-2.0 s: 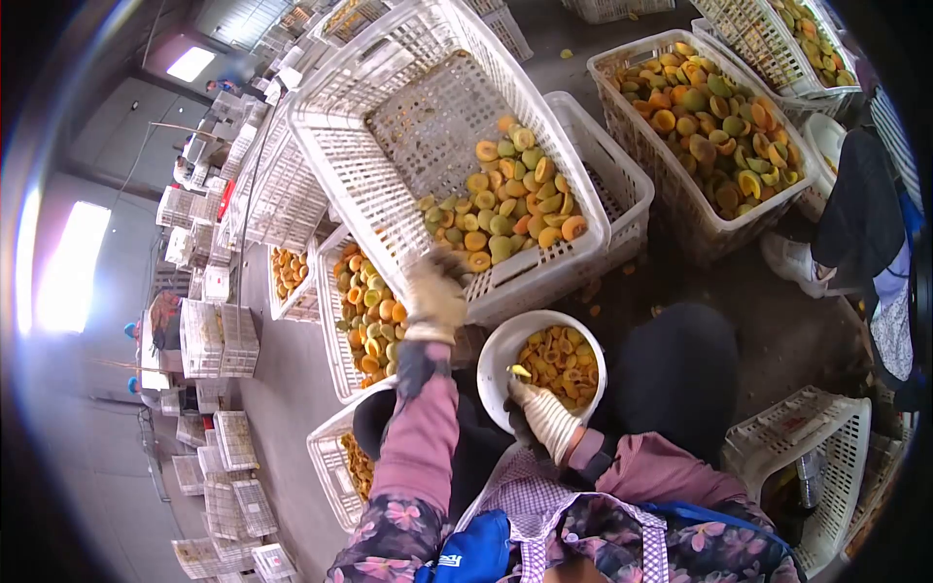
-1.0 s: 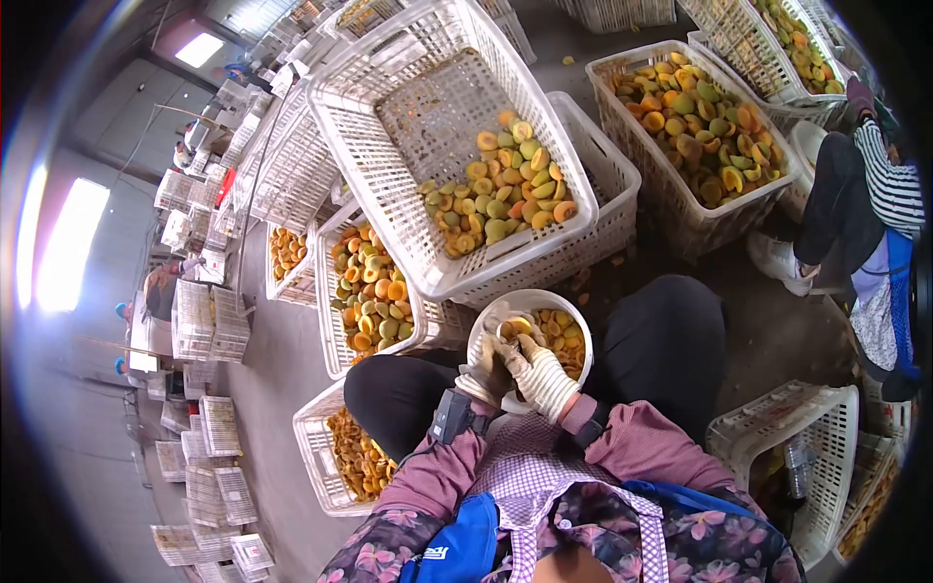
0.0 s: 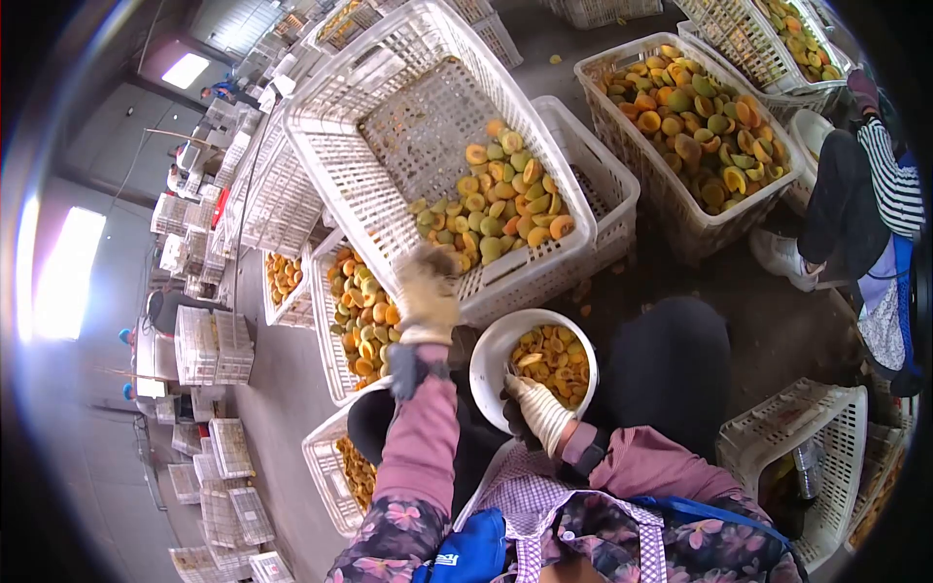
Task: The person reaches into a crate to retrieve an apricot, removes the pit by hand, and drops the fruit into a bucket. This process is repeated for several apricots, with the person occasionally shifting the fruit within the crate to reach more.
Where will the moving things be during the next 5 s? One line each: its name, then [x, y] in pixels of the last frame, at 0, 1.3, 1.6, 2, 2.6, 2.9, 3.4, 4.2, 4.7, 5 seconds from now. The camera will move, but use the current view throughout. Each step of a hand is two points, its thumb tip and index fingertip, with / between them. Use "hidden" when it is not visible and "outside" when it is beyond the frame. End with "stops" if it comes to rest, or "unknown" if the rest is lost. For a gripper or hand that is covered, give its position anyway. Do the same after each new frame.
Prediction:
small metal pitting knife: [509, 376] hidden hidden [491, 401] [508, 357] [513, 352] [515, 368] hidden hidden [520, 355]
yellow-green apricot half: hidden [514, 364] [486, 356] [449, 345] hidden hidden hidden hidden hidden hidden
pale green apricot half: hidden hidden hidden hidden hidden [510, 332] [507, 356] [502, 387] hidden hidden
left hand: [445, 261]/[457, 254] [497, 339]/[506, 341] [514, 344]/[516, 335] [413, 333]/[442, 321] [481, 261]/[477, 249] [488, 319]/[514, 317] [482, 346]/[507, 343] [492, 366]/[514, 375] [495, 230]/[491, 216] [483, 247]/[480, 237]
right hand: [507, 378]/[501, 396] [509, 391]/[504, 387] [508, 388]/[497, 389] [491, 408]/[489, 433] [506, 361]/[499, 383] [510, 363]/[514, 360] [509, 376]/[516, 365] [496, 410]/[492, 409] [503, 369]/[506, 369] [514, 357]/[513, 363]

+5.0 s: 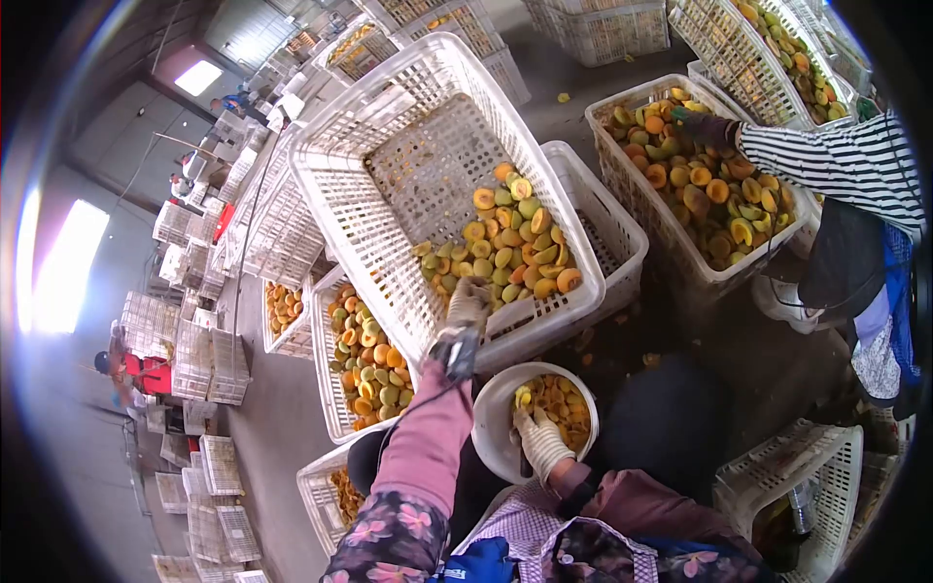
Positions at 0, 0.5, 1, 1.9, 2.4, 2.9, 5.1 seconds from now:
yellow apricot half: hidden [517, 421] [507, 418] [504, 447] hidden hidden hidden
left hand: [488, 298]/[485, 287] [484, 389]/[502, 387] [498, 406]/[500, 395] [465, 402]/[489, 398] [484, 281]/[476, 270] [492, 310]/[491, 302] [497, 290]/[493, 281]
right hand: [516, 411]/[515, 414] [505, 442]/[516, 435] [518, 432]/[530, 427] [502, 463]/[505, 485] [513, 425]/[504, 447] [516, 424]/[509, 434] [506, 428]/[502, 445]

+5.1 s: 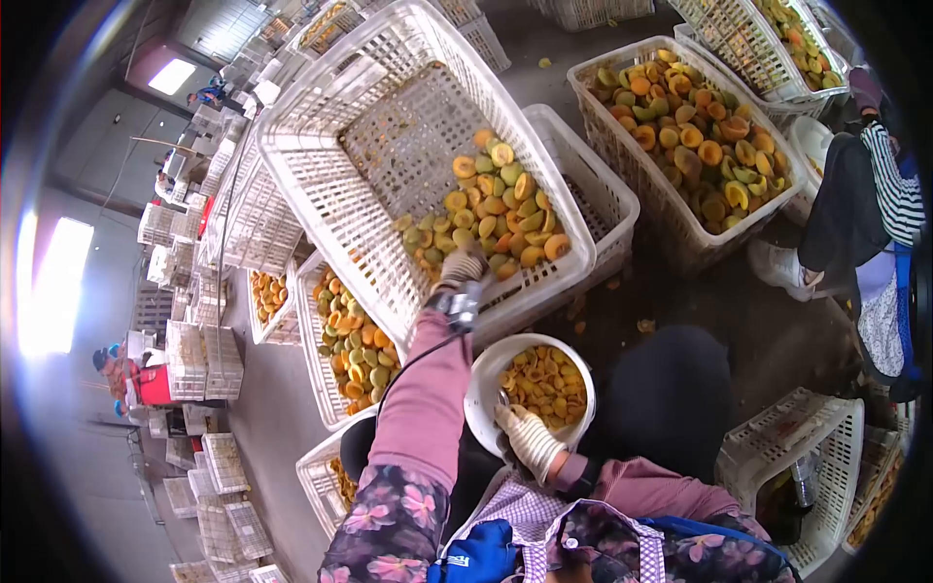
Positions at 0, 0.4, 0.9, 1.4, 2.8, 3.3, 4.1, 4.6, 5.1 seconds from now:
small metal pitting knife: [503, 399] [517, 385] [517, 405] hidden [503, 408] [512, 386] [481, 459] [509, 382] [519, 391]
yellow-green apricot half: hidden [490, 301] [505, 391] [496, 406] hidden hidden hidden hidden hidden
yellow-green apricot half: hidden hidden hidden hidden hidden [478, 276] [414, 380] hidden hidden
left hand: [482, 261]/[477, 251] [483, 291]/[488, 284] [483, 385]/[497, 370] [481, 398]/[493, 386] [398, 284]/[417, 280] [482, 279]/[481, 269] [373, 383]/[401, 364] [443, 260]/[437, 245] [454, 277]/[456, 264]
right hand: [498, 407]/[495, 425] [506, 391]/[505, 396] [506, 416]/[518, 398] [497, 428]/[498, 421] [504, 410]/[499, 432] [502, 397]/[503, 399] [497, 455]/[498, 484] [507, 389]/[500, 414] [516, 401]/[511, 417]

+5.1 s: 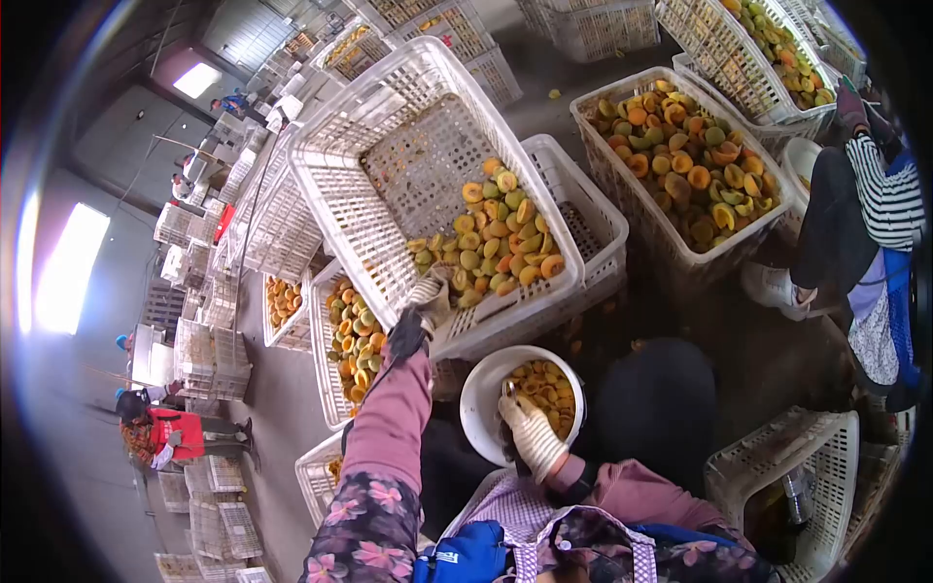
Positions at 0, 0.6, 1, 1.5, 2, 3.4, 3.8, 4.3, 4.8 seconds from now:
small metal pitting knife: [507, 389] [506, 412] hidden hidden hidden [505, 402] [503, 412] hidden hidden
yellow-green apricot half: hidden [494, 402] [487, 411] [489, 411] [394, 380] hidden hidden hidden hidden
orange apricot half: hidden hidden hidden hidden hidden [499, 393] [494, 404] [493, 409] [352, 364]
left hand: [457, 290]/[460, 279] [478, 376]/[498, 387] [492, 396]/[489, 396] [469, 380]/[493, 396] [378, 377]/[392, 363] [476, 382]/[493, 375] [472, 382]/[493, 385] [477, 396]/[487, 389] [403, 351]/[402, 341]
right hand: [504, 398]/[500, 414] [497, 418]/[506, 412] [488, 430]/[483, 431] [487, 426]/[483, 420] [480, 441]/[482, 471] [502, 411]/[505, 407] [495, 420]/[499, 414] [487, 426]/[481, 430] [483, 425]/[484, 455]

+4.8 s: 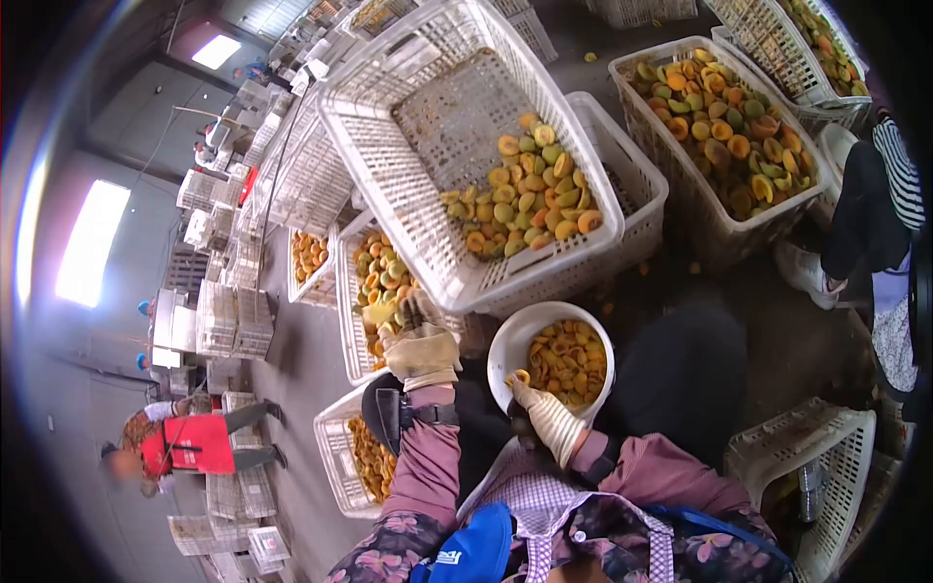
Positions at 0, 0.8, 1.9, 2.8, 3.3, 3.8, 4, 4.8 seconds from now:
left hand: [433, 299]/[432, 289] [517, 249]/[521, 234] [481, 344]/[504, 357] [502, 337]/[517, 341] [513, 341]/[520, 366] [500, 369]/[507, 381] [484, 374]/[493, 373] [504, 299]/[511, 289]
right hand: [514, 379]/[512, 412] [508, 360]/[506, 374] [510, 384]/[507, 392] [511, 392]/[511, 390] [511, 398]/[503, 392] [497, 407]/[487, 405] [493, 411]/[490, 431] [535, 344]/[526, 351]

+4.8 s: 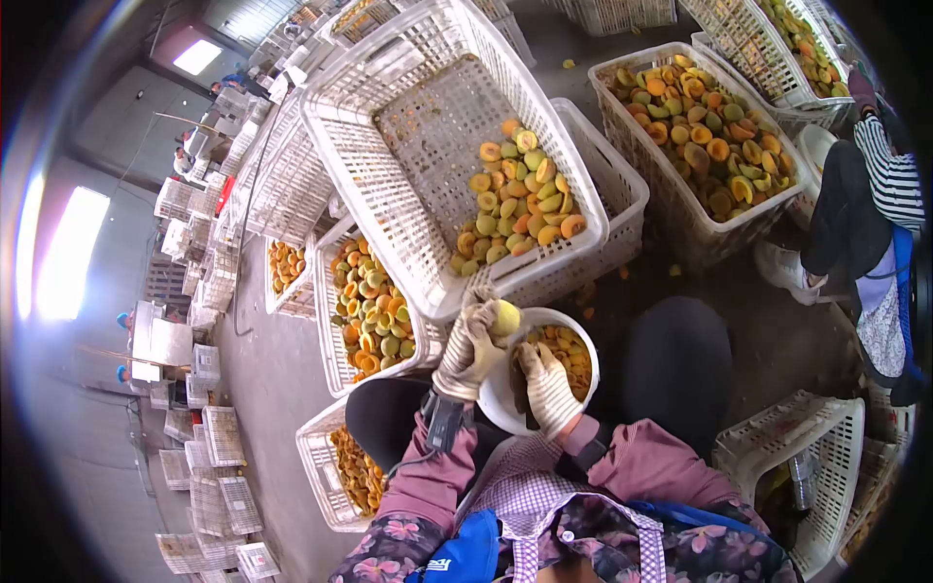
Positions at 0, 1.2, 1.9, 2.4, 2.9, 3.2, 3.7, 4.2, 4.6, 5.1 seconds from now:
small metal pitting knife: [522, 354] hidden [513, 393] [505, 377] [518, 357] [518, 363] hidden hidden hidden hidden
pale green apricot half: [503, 316] [509, 367] [508, 382] hidden hidden hidden hidden hidden hidden hidden
green apricot half: hidden hidden hidden hidden hidden [511, 355] [511, 369] [506, 377] [504, 390] [475, 365]
left hand: [491, 304]/[497, 294] [488, 345]/[509, 353] [512, 359]/[524, 366] [413, 264]/[431, 255] [492, 273]/[501, 271] [491, 329]/[516, 338] [510, 349]/[516, 356] [500, 356]/[509, 363] [486, 364]/[505, 373] [436, 333]/[459, 334]
right hand: [523, 348]/[514, 356] [507, 394]/[502, 384] [503, 407]/[496, 407] [505, 383]/[499, 411] [510, 364]/[508, 373] [511, 372]/[515, 366] [507, 387]/[499, 390] [505, 395]/[496, 410] [500, 410]/[493, 398] [491, 410]/[495, 439]

